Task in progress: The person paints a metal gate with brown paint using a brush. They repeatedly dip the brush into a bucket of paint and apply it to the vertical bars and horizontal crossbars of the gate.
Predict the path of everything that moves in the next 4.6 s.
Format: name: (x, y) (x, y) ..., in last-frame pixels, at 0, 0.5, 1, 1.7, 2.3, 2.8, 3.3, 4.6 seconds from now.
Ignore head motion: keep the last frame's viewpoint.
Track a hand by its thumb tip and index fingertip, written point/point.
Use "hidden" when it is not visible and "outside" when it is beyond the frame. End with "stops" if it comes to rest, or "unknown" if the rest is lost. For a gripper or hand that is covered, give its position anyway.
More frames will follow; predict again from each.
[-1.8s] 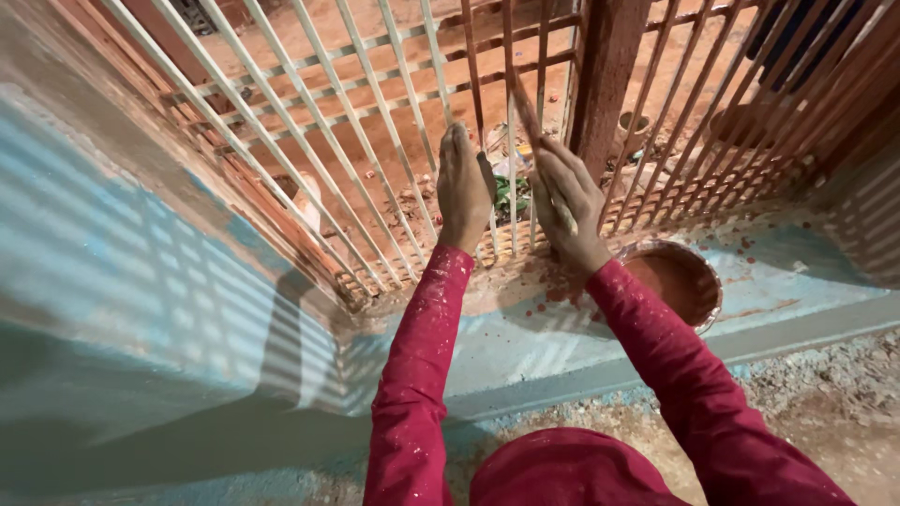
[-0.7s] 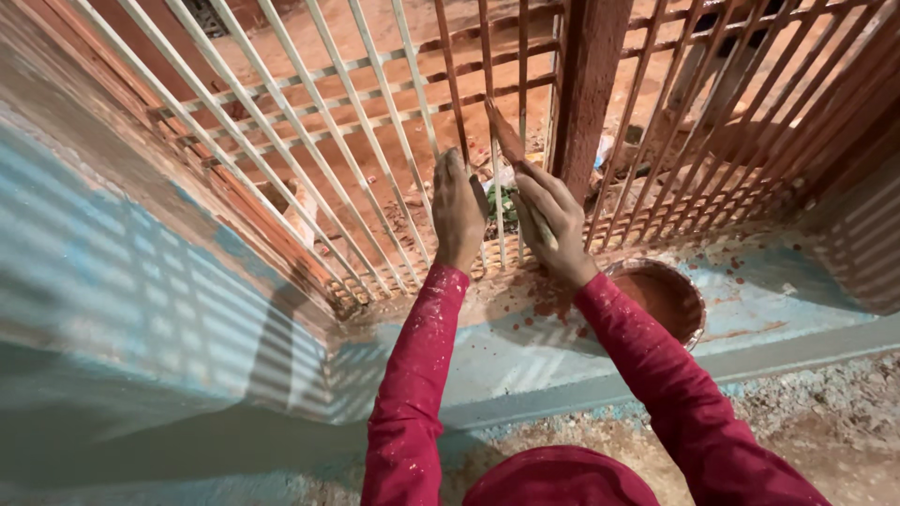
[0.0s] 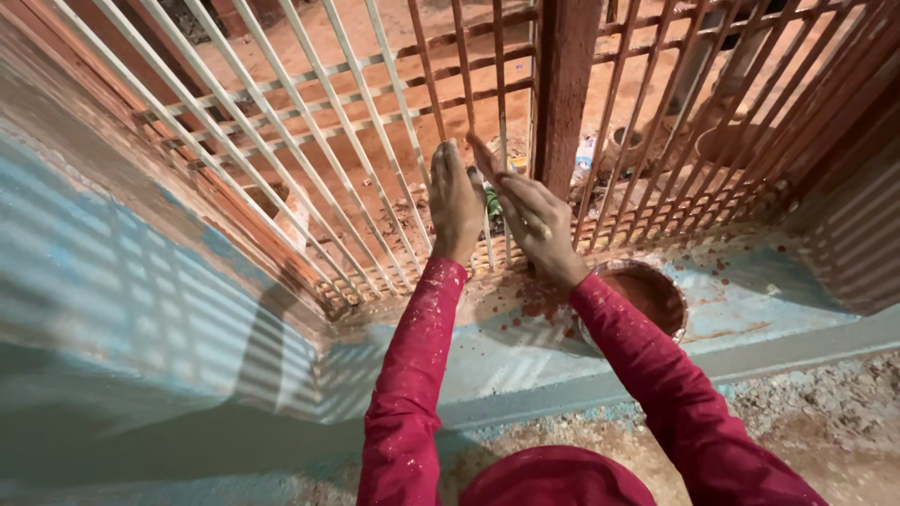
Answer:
paintbrush with wooden handle: (496, 177) (520, 169) (529, 158) (525, 161) (532, 156) (538, 142) (522, 153) (501, 192)
right hand: (501, 196)/(502, 175) (526, 182)/(528, 165) (538, 172)/(538, 151) (528, 168)/(528, 148) (544, 192)/(544, 168) (540, 176)/(545, 155) (527, 174)/(532, 150) (502, 211)/(496, 192)

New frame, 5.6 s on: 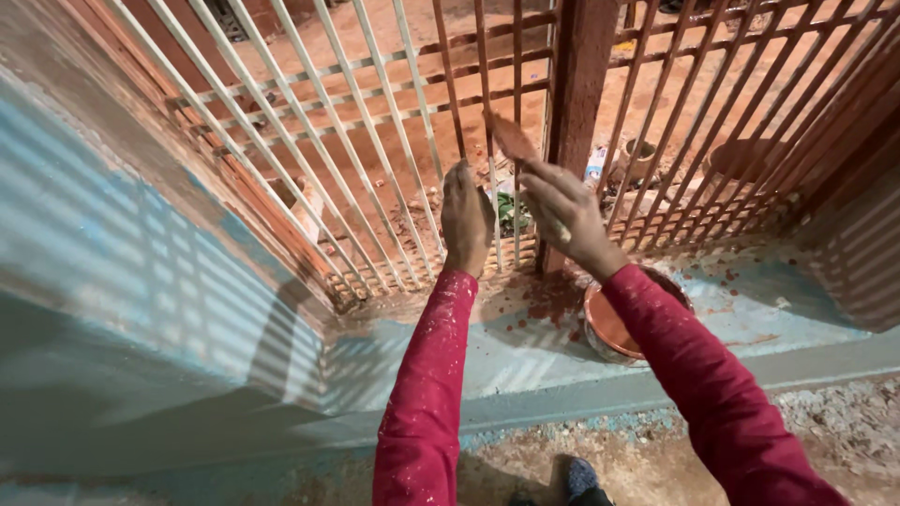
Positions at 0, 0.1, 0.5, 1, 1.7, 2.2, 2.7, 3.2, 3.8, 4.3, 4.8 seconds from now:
paintbrush with wooden handle: (525, 162) (512, 183) (515, 177) (512, 213) (515, 194) (512, 193) (500, 221) (489, 222) (497, 201) stops
left hand: (468, 187)/(459, 150) (471, 188)/(455, 147) (470, 199)/(452, 156) (474, 201)/(451, 168) (479, 194)/(456, 164) (476, 202)/(456, 167) (461, 201)/(444, 174) (456, 205)/(434, 175) (455, 200)/(434, 172) (459, 203)/(441, 173) (460, 202)/(441, 173)
right hand: (522, 194)/(516, 176) (516, 216)/(502, 192) (512, 210)/(503, 188) (512, 238)/(497, 218) (517, 228)/(505, 202) (516, 238)/(503, 203) (501, 259)/(481, 227) (494, 256)/(471, 228) (505, 250)/(486, 215) (500, 246)/(484, 215) (493, 232)/(491, 214)

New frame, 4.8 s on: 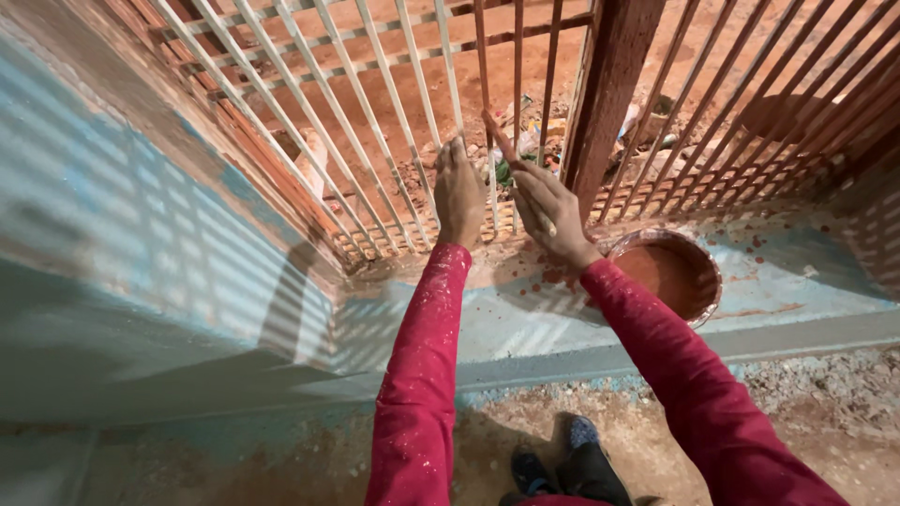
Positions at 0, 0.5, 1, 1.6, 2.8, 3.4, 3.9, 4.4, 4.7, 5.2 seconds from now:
paintbrush with wooden handle: (512, 160) (515, 182) (509, 151) (506, 157) (490, 95) (465, 116) (456, 102) (461, 93) (455, 40) (449, 19)
left hand: (473, 155)/(453, 122) (470, 161)/(452, 126) (461, 155)/(449, 118) (466, 150)/(454, 117) (439, 136)/(418, 95) (428, 104)/(409, 71) (428, 94)/(406, 64) (420, 82)/(401, 49) (410, 109)/(397, 46) (419, 90)/(402, 48)
right hand: (510, 189)/(509, 169) (509, 203)/(504, 178) (511, 188)/(506, 161) (497, 178)/(484, 157) (496, 124)/(494, 101) (473, 145)/(474, 125) (462, 121)/(462, 99) (464, 101)/(462, 83) (457, 68)/(456, 36) (450, 49)/(447, 22)

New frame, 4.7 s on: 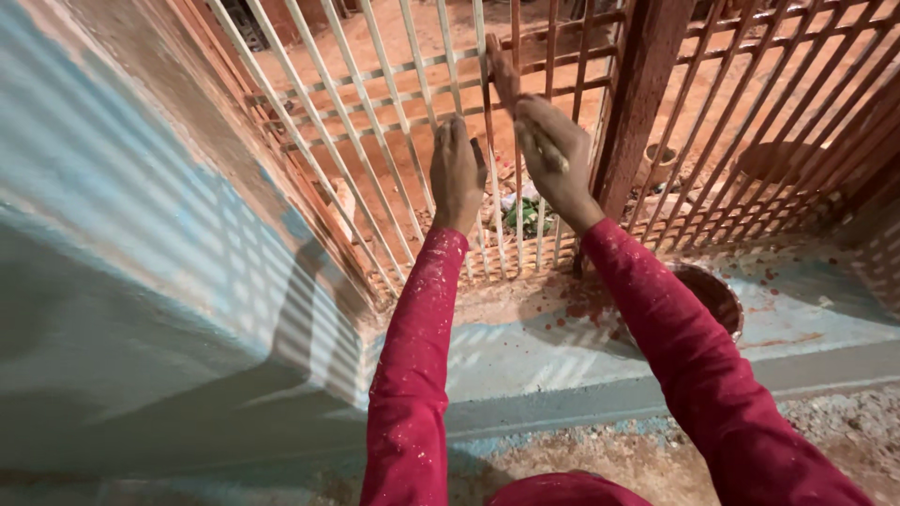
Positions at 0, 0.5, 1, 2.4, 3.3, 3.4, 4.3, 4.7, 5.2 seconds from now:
paintbrush with wooden handle: (516, 104) (512, 88) (504, 88) (472, 100) (476, 120) (476, 116) (472, 106) (469, 149) (457, 150)
left hand: (468, 159)/(460, 109) (476, 144)/(463, 110) (471, 125)/(457, 95) (443, 126)/(434, 99) (441, 136)/(428, 102) (438, 135)/(430, 97) (443, 146)/(427, 109) (441, 129)/(424, 105) (429, 126)/(408, 96)
right hand: (517, 125)/(517, 101) (512, 111)/(510, 91) (506, 115)/(502, 98) (476, 121)/(471, 108) (481, 144)/(477, 129) (476, 141)/(472, 126) (469, 124)/(467, 108) (466, 156)/(459, 142) (463, 167)/(453, 148)

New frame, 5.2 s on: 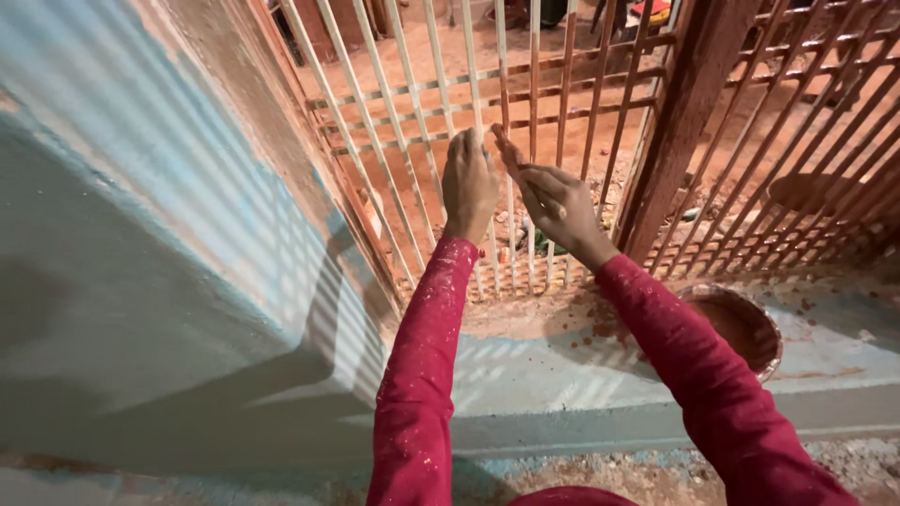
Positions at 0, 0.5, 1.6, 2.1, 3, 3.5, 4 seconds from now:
paintbrush with wooden handle: (517, 167) (519, 167) (526, 123) (526, 197) (539, 158) (495, 121) (489, 119)
left hand: (488, 144)/(472, 116) (494, 150)/(472, 117) (484, 162)/(475, 126) (477, 146)/(464, 119) (469, 174)/(453, 147) (457, 156)/(445, 128) (453, 167)/(441, 128)
right hand: (522, 184)/(513, 166) (522, 183)/(514, 169) (519, 154)/(515, 142) (518, 210)/(508, 201) (543, 186)/(537, 168) (506, 152)/(499, 139) (493, 143)/(490, 129)

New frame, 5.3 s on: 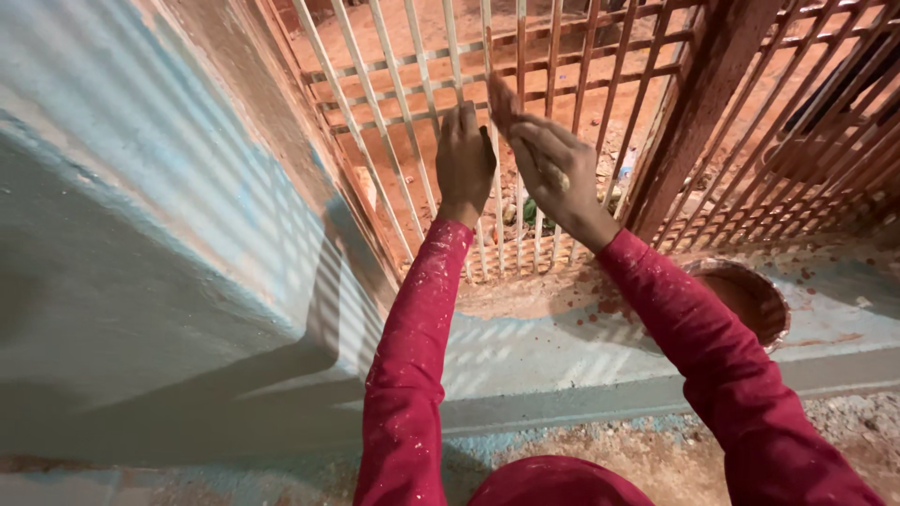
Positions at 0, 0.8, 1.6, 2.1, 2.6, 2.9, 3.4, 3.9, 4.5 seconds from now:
paintbrush with wooden handle: (515, 126) (505, 148) (506, 188) (502, 144) (478, 73) (468, 134) (473, 138) (479, 118) (465, 99)
left hand: (477, 129)/(470, 103) (467, 142)/(454, 114) (464, 141)/(448, 107) (457, 144)/(445, 110) (442, 142)/(428, 116) (431, 147)/(421, 117) (423, 135)/(417, 106) (440, 153)/(425, 111) (432, 154)/(422, 116)
right hand: (516, 139)/(511, 128) (505, 170)/(500, 156) (504, 204)/(493, 190) (508, 178)/(498, 158) (479, 122)/(472, 109) (472, 165)/(468, 155) (476, 147)/(472, 138) (481, 143)/(479, 130) (461, 124)/(459, 113)

